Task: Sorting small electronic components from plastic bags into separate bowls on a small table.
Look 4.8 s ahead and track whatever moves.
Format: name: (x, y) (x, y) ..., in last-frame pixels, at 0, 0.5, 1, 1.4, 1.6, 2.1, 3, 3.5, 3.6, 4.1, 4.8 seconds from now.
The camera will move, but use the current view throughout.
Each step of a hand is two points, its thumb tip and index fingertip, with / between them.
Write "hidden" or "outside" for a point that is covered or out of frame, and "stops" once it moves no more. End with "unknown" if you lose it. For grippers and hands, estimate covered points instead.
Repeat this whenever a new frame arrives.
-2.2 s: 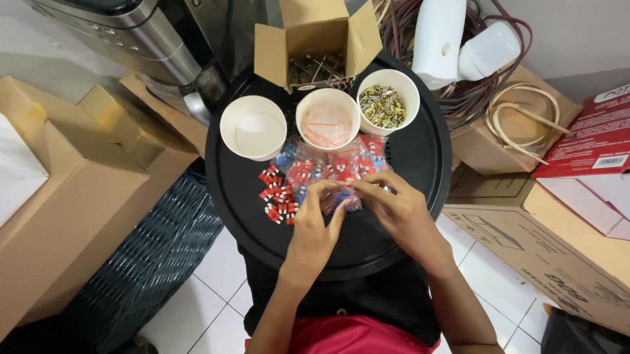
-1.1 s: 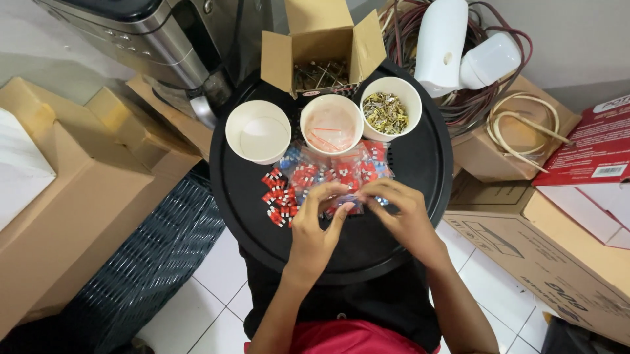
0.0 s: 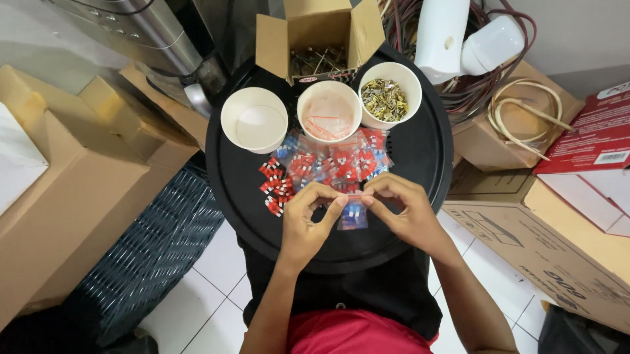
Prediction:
small zip bag of blue fuses: (353, 212) (351, 209) (348, 209) (357, 214) (365, 222) (349, 196) (352, 191) (351, 150) (350, 151) (350, 156) (350, 156)
left hand: (347, 198)/(344, 200) (342, 195)/(339, 198) (336, 191)/(329, 198) (359, 219)/(351, 211) (367, 225)/(361, 211) (349, 206)/(339, 181) (350, 194)/(347, 175) (344, 143)/(342, 125) (343, 143)/(341, 127) (255, 146)/(264, 140) (235, 175)/(244, 172)
right hand: (362, 199)/(363, 200) (359, 193)/(359, 195) (352, 209)/(349, 193) (366, 205)/(362, 199) (372, 196)/(367, 205) (362, 200)/(366, 168) (367, 199)/(373, 193) (359, 140)/(359, 129) (355, 143)/(356, 130) (300, 151)/(298, 147) (273, 174)/(267, 169)

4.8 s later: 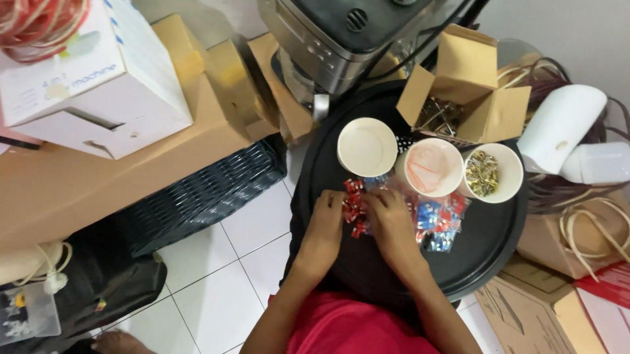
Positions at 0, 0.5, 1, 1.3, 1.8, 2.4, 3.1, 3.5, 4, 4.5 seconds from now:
small bunch of red fuses: (352, 204) (361, 204) (417, 226) (439, 247) (442, 257) (411, 262) (403, 251) stops
left hand: (342, 199)/(346, 197) (356, 204)/(358, 199) (416, 225)/(421, 214) (450, 254)/(450, 239) (455, 269)/(456, 254) (419, 276)/(419, 260) (399, 228)/(396, 213) (357, 206)/(358, 191) (347, 214)/(351, 196) (352, 221)/(349, 205)
right hand: (365, 205)/(362, 199) (363, 213)/(365, 196) (424, 236)/(432, 220) (457, 258)/(465, 243) (464, 273)/(467, 254) (424, 273)/(425, 261) (414, 223)/(419, 209) (363, 205)/(363, 196) (358, 227)/(357, 213) (366, 212)/(364, 208)

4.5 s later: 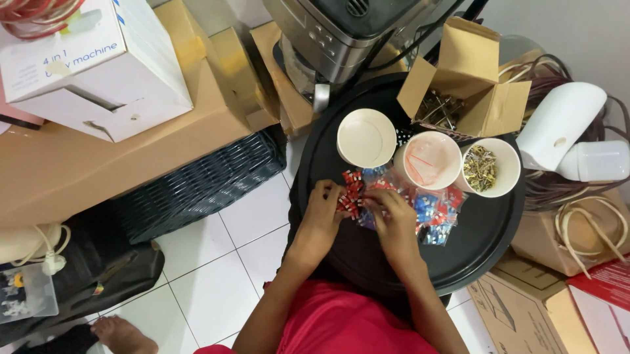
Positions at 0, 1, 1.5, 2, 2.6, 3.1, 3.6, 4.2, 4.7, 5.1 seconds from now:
small bunch of red fuses: (351, 203) (362, 201) (370, 203) (433, 231) (465, 260) (418, 253) (423, 247) hidden hidden hidden
left hand: (349, 210)/(347, 194) (350, 200)/(362, 192) (366, 203)/(374, 190) (430, 235)/(443, 222) (454, 262)/(470, 253) (404, 259)/(415, 249) (413, 235)/(430, 216) (349, 204)/(349, 193) (351, 213)/(347, 198) (350, 202)/(350, 200)
right hand: (364, 201)/(361, 197) (362, 207)/(372, 199) (367, 208)/(375, 193) (420, 236)/(432, 223) (453, 261)/(462, 249) (421, 263)/(423, 246) (431, 231)/(444, 214) (361, 200)/(361, 191) (358, 210)/(354, 199) (353, 222)/(356, 204)

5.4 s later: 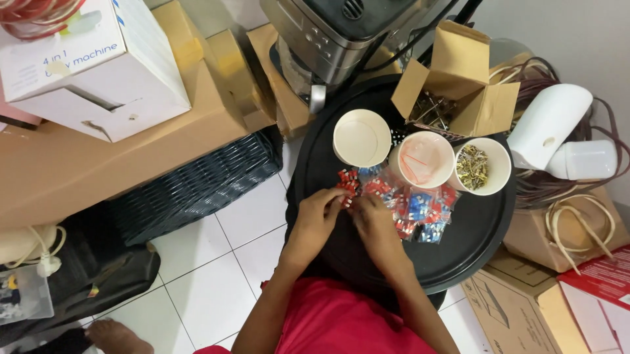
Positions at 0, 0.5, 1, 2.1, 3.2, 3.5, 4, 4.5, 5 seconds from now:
small bunch of red fuses: (348, 203) (350, 199) (355, 195) (457, 235) (436, 247) (418, 250) (428, 247) hidden hidden
left hand: (343, 197)/(350, 193) (344, 194)/(350, 183) (349, 193)/(348, 187) (445, 233)/(447, 218) (424, 249)/(426, 236) (408, 256)/(412, 240) (421, 226)/(423, 214) (373, 192)/(373, 178) (344, 197)/(343, 185)
right hand: (349, 210)/(350, 204) (353, 201)/(361, 193) (358, 199)/(360, 187) (454, 236)/(461, 220) (435, 253)/(436, 239) (418, 256)/(418, 241) (452, 225)/(459, 209) (375, 199)/(376, 188) (353, 210)/(348, 194)

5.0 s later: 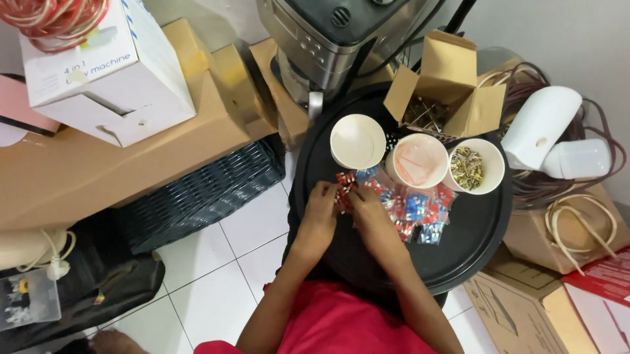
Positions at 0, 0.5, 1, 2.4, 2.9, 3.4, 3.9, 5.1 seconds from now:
small bunch of red fuses: (343, 198) (345, 200) (346, 197) (440, 240) (419, 247) (406, 246) (399, 246) (398, 241)
left hand: (339, 197)/(339, 186) (341, 200)/(345, 195) (336, 192)/(341, 190) (436, 239)/(447, 226) (413, 250)/(423, 240) (396, 247)/(406, 237) (393, 244)/(397, 242) (408, 240)/(415, 230)
right hand: (349, 211)/(345, 196) (353, 197)/(351, 192) (347, 204)/(348, 191) (446, 248)/(452, 232) (424, 253)/(423, 240) (418, 260)/(419, 253) (408, 257)/(414, 250) (417, 238)/(417, 234)

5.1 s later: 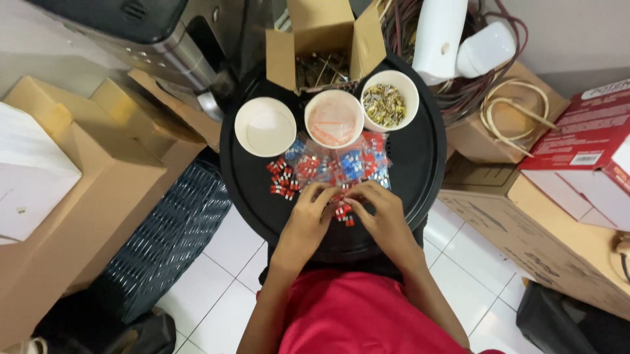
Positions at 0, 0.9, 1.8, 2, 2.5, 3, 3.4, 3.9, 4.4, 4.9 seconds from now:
clear zip bag with red strip: (332, 125) hidden (358, 131) (361, 151) (359, 188) (355, 188) (348, 180) (348, 181) (346, 178) (343, 184)
red blade fuse: hidden hidden hidden hidden hidden hidden hidden (367, 187) (351, 171) (351, 185)
left hand: (342, 204)/(343, 192) (328, 104)/(328, 73) (352, 123)/(359, 116) (359, 152)/(363, 137) (353, 185)/(361, 189) (368, 201)/(366, 175) (364, 196)/(364, 169) (365, 193)/(359, 162) (356, 189)/(347, 157) (361, 195)/(350, 160)
right hand: (346, 201)/(344, 197) (332, 120)/(327, 105) (368, 127)/(365, 120) (371, 148)/(371, 144) (373, 178)/(368, 180) (360, 184)/(361, 183) (358, 207)/(356, 205) (367, 199)/(362, 192) (351, 172)/(351, 174) (350, 185)/(346, 181)

